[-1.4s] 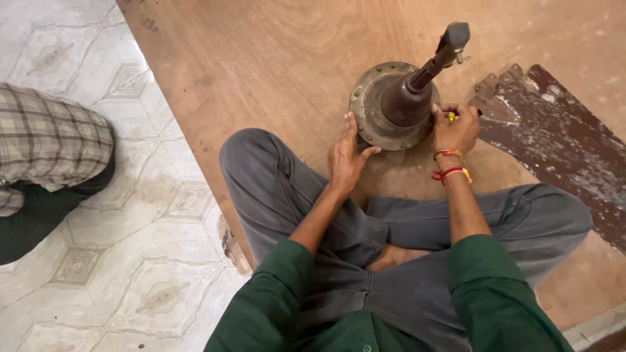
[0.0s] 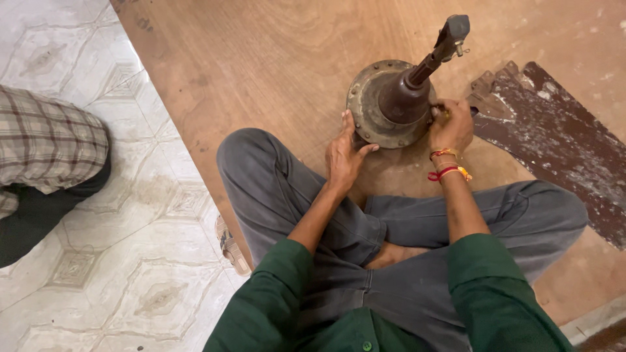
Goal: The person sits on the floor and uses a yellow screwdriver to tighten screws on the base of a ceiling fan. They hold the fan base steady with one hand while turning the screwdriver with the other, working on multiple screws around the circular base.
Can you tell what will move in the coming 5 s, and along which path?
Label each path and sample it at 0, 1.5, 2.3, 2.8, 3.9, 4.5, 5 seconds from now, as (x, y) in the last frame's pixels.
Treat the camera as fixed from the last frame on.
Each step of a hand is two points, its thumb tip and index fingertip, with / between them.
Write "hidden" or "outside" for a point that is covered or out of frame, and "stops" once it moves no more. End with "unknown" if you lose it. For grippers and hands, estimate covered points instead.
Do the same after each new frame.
yellow screwdriver: (445, 114) (448, 112) (449, 114) (464, 125) (444, 131) stops
right hand: (436, 108)/(438, 102) (430, 107)/(440, 108) (432, 109)/(440, 102) (451, 118)/(457, 110) (424, 123)/(437, 121) (426, 123)/(435, 120) (433, 122)/(445, 113)

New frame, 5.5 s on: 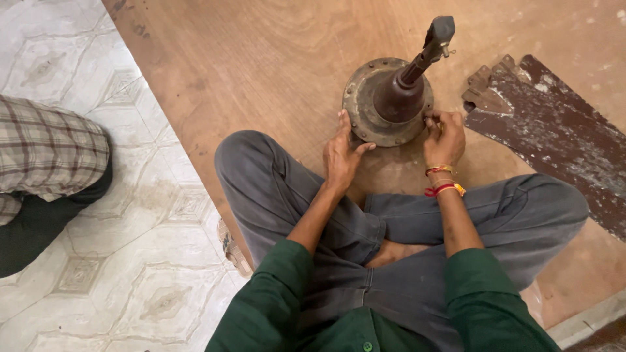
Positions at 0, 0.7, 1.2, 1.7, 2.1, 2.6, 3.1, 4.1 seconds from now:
yellow screwdriver: (438, 125) (438, 122) (466, 140) (472, 166) (477, 152) (484, 131) (489, 140) (598, 137)
brown fan blade with gold motif: (550, 135) (550, 135) (550, 135) (550, 135) (550, 135) (550, 135) (550, 135) (574, 141)
right hand: (430, 122)/(431, 115) (428, 119)/(431, 112) (455, 138)/(455, 133) (492, 137)/(493, 134) (459, 134)/(464, 132) (476, 125)/(489, 115) (493, 125)/(502, 118) (518, 140)/(564, 94)

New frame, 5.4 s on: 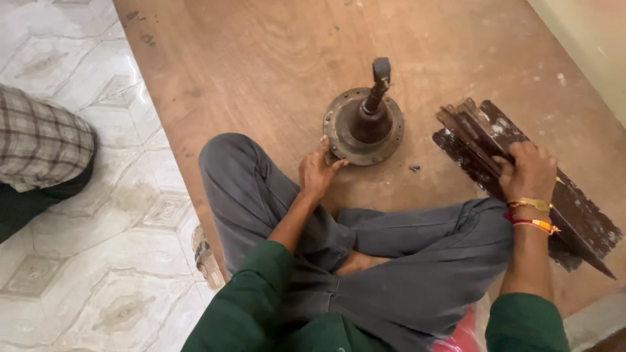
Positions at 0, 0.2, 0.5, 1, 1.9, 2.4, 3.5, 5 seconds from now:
yellow screwdriver: (557, 179) (555, 177) (550, 172) (535, 166) (507, 155) stops
brown fan blade with gold motif: (523, 184) (515, 182) (514, 179) (507, 161) (497, 147) (498, 148) (500, 149) (502, 151)
right hand: (496, 158)/(513, 162) (493, 154)/(501, 154) (489, 152)/(496, 152) (477, 160)/(474, 149) (464, 167)/(461, 161) (464, 168)/(460, 161) stops

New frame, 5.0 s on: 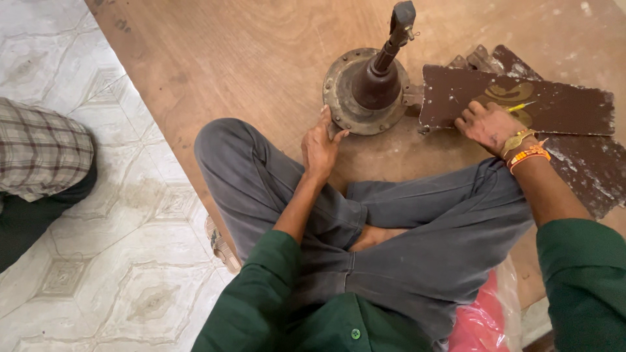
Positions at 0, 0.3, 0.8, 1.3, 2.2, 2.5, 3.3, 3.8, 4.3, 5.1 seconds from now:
yellow screwdriver: (515, 108) (516, 107) (513, 107) (513, 106) (391, 178) stops
small dark screw: hidden hidden hidden hidden hidden hidden (411, 111) (401, 94) hidden hidden
right hand: (473, 130)/(469, 124) (474, 131)/(468, 124) (470, 130)/(463, 123) (469, 131)/(463, 123) (410, 144)/(412, 138) (422, 142)/(422, 142) (411, 113)/(411, 111) (408, 98)/(403, 90) (405, 98)/(402, 93) (407, 101)/(411, 97)

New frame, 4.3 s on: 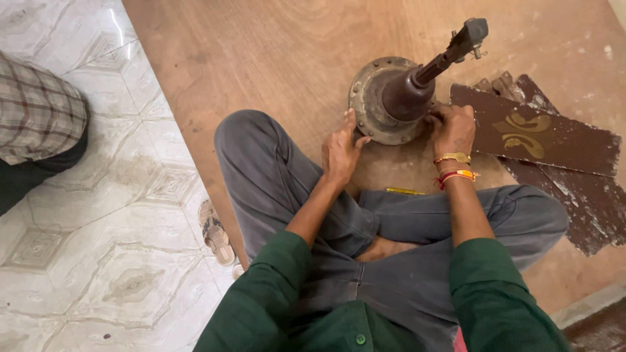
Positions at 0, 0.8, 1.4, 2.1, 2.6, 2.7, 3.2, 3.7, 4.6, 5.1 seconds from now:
small dark screw: (447, 158) (447, 158) (447, 158) (447, 158) (447, 158) (447, 158) (443, 153) (438, 149) hidden hidden
right hand: (433, 116)/(431, 111) (434, 120)/(439, 116) (431, 118)/(439, 115) (431, 115)/(442, 113) (451, 111)/(455, 122) (473, 124)/(470, 135) (448, 167)/(449, 166) (434, 151)/(438, 147) (435, 103)/(438, 97) (434, 100)/(441, 101)

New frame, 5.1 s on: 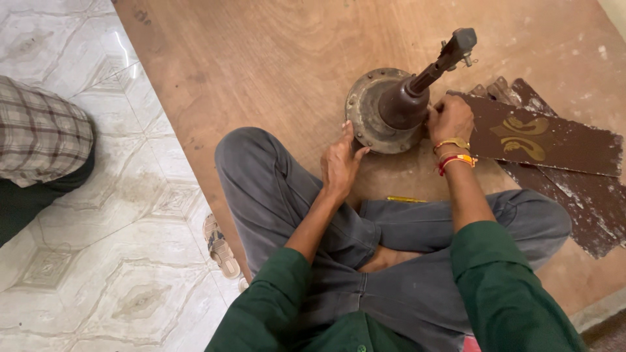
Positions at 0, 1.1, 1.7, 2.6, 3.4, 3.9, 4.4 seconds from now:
yellow screwdriver: (405, 199) (405, 199) (398, 200) (457, 120) (447, 119) stops
right hand: (429, 107)/(436, 108) (428, 109)/(438, 114) (397, 200)/(398, 190) (470, 119)/(482, 109) (458, 119)/(462, 107) stops

